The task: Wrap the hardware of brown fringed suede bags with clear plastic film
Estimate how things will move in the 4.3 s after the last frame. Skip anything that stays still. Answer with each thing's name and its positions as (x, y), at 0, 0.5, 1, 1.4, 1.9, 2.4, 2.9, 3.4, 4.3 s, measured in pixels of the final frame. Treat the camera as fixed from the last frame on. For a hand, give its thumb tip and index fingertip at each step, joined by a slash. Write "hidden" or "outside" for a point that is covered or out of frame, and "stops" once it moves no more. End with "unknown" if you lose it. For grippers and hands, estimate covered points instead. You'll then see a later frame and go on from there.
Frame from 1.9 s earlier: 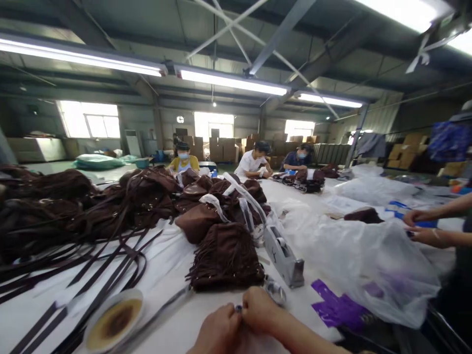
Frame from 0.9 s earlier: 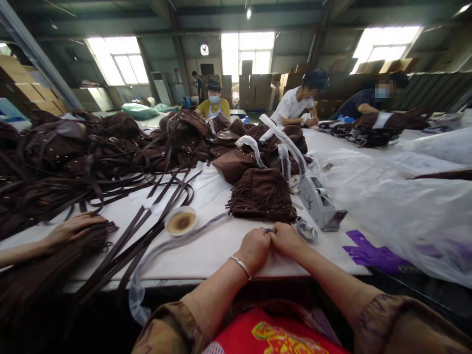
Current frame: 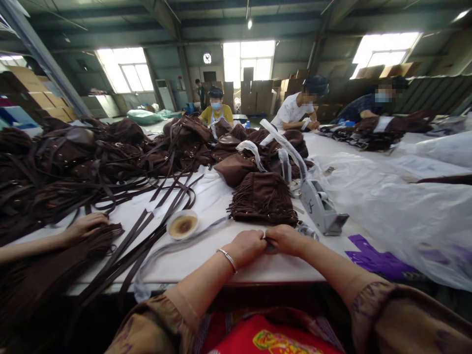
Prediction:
long plastic-wrapped strap: (266, 239) (261, 238) (267, 241) (271, 237) (268, 236) (275, 237) (271, 241) (273, 243) (271, 248)
left hand: (266, 245)/(263, 244) (261, 241)/(262, 239) (266, 244)/(264, 245) (270, 251)/(271, 249) (266, 249)/(272, 245) (277, 250)/(273, 248) (270, 249)/(269, 248) (269, 245)/(269, 246) (268, 257)/(266, 254)

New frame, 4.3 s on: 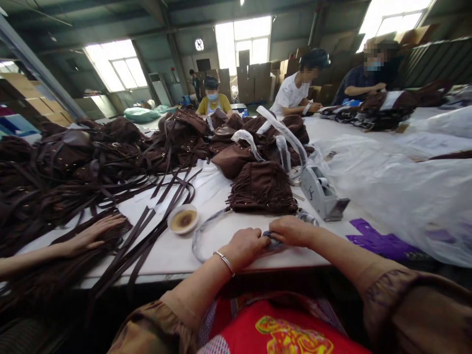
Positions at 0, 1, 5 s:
long plastic-wrapped strap: (271, 239) (267, 232) (257, 223)
left hand: (267, 248)/(266, 244) (268, 247)/(268, 243) (248, 224)/(247, 228)
right hand: (272, 235)/(275, 236) (271, 232)/(275, 233) (307, 218)/(304, 215)

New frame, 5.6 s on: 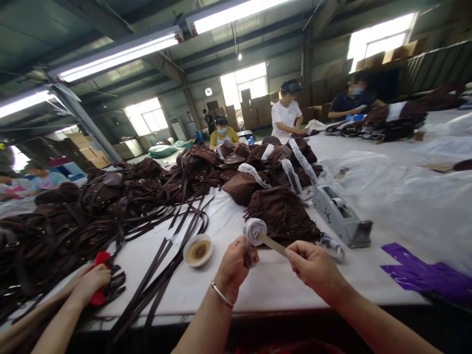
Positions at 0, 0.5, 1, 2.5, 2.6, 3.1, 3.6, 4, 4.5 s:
long plastic-wrapped strap: (255, 232) (267, 237) (280, 244) (275, 250) (275, 251) (280, 253) (280, 253) (274, 249) (278, 269)
flat paper strip: (274, 246) (277, 247) (274, 240) (271, 244) (271, 244) (271, 246) (270, 249) (279, 263) (286, 266)
left hand: (247, 237)/(249, 245) (261, 242)/(265, 251) (276, 257)/(280, 257) (272, 265)/(275, 268) (272, 265)/(276, 267) (276, 267)/(281, 266) (276, 266)/(277, 269) (273, 256)/(272, 265) (285, 280)/(285, 282)
right hand: (284, 251)/(291, 262) (283, 251)/(285, 255) (285, 256)/(283, 256) (286, 266)/(279, 259) (284, 266)/(279, 263) (285, 262)/(286, 265) (284, 263)/(287, 268) (301, 291)/(282, 272) (287, 268)/(287, 270)

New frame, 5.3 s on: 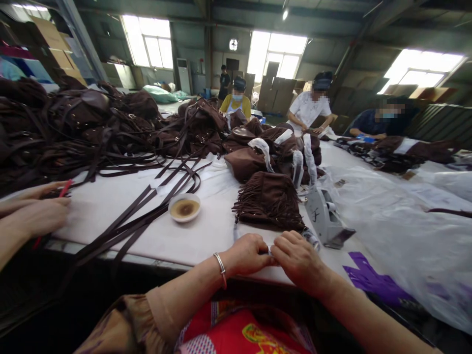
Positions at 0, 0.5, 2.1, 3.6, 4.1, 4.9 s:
long plastic-wrapped strap: (268, 252) (274, 256) (317, 233) (280, 229) (280, 225) (297, 240)
flat paper strip: (270, 251) (273, 257) (300, 244) (278, 239) (278, 235) (283, 238)
left hand: (278, 263)/(266, 265) (277, 267)/(267, 264) (287, 246)/(281, 250) (271, 243)/(273, 243) (267, 240)/(270, 241) (269, 249)/(264, 257)
right hand: (274, 253)/(276, 259) (274, 254)/(276, 261) (349, 212)/(345, 221) (273, 237)/(276, 254) (271, 240)/(270, 244) (267, 249)/(265, 255)

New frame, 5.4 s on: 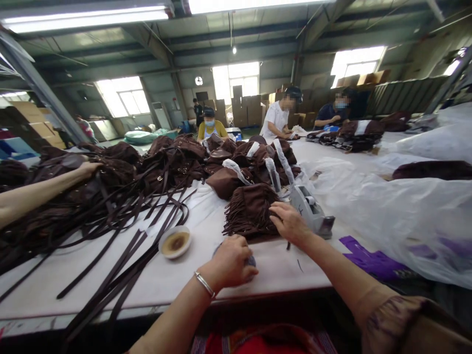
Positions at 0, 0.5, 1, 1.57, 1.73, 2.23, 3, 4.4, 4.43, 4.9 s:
long plastic-wrapped strap: (248, 261) (231, 276) stops
flat paper strip: (244, 268) (232, 293) stops
left hand: (256, 270)/(250, 262) (245, 238)/(248, 243) (253, 234)/(256, 230) (258, 233)/(264, 231) (256, 236)/(263, 233) (262, 237)/(262, 247) (258, 236)/(258, 241) (255, 203)/(259, 211) (254, 201)/(259, 211) (226, 228)/(230, 219)
right hand: (271, 217)/(267, 209) (285, 227)/(287, 228) (269, 232)/(263, 208) (290, 221)/(290, 227) (272, 229)/(272, 240) (260, 248)/(264, 255) (289, 236)/(289, 236) (251, 226)/(249, 225) (251, 226)/(249, 225) (250, 229)/(247, 229)

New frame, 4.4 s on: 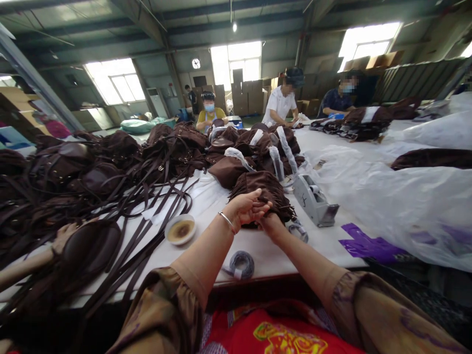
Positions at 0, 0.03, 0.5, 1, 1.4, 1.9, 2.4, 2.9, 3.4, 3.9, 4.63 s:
brown fringed suede bag: (262, 195) (261, 195) (259, 199) (259, 200) (264, 203) (267, 205) (262, 204) (263, 202) (263, 204) stops
left hand: (260, 192)/(264, 200) (259, 190)/(264, 200) (230, 216)/(234, 208) (229, 216)/(233, 213) (230, 215)/(235, 214) (238, 217)/(239, 212) (233, 212)/(235, 212) (237, 217)/(235, 210) (231, 220)/(233, 218) (231, 219)/(233, 217) (233, 221)/(243, 215)
right hand: (255, 214)/(253, 214) (255, 214)/(253, 214) (254, 218)/(251, 217) (247, 225)/(240, 223) (259, 233)/(247, 234) (249, 229)/(249, 229) (253, 236)/(254, 241) (272, 232)/(263, 223) (276, 230)/(271, 229) (279, 236)/(276, 235) (285, 236)/(282, 234)

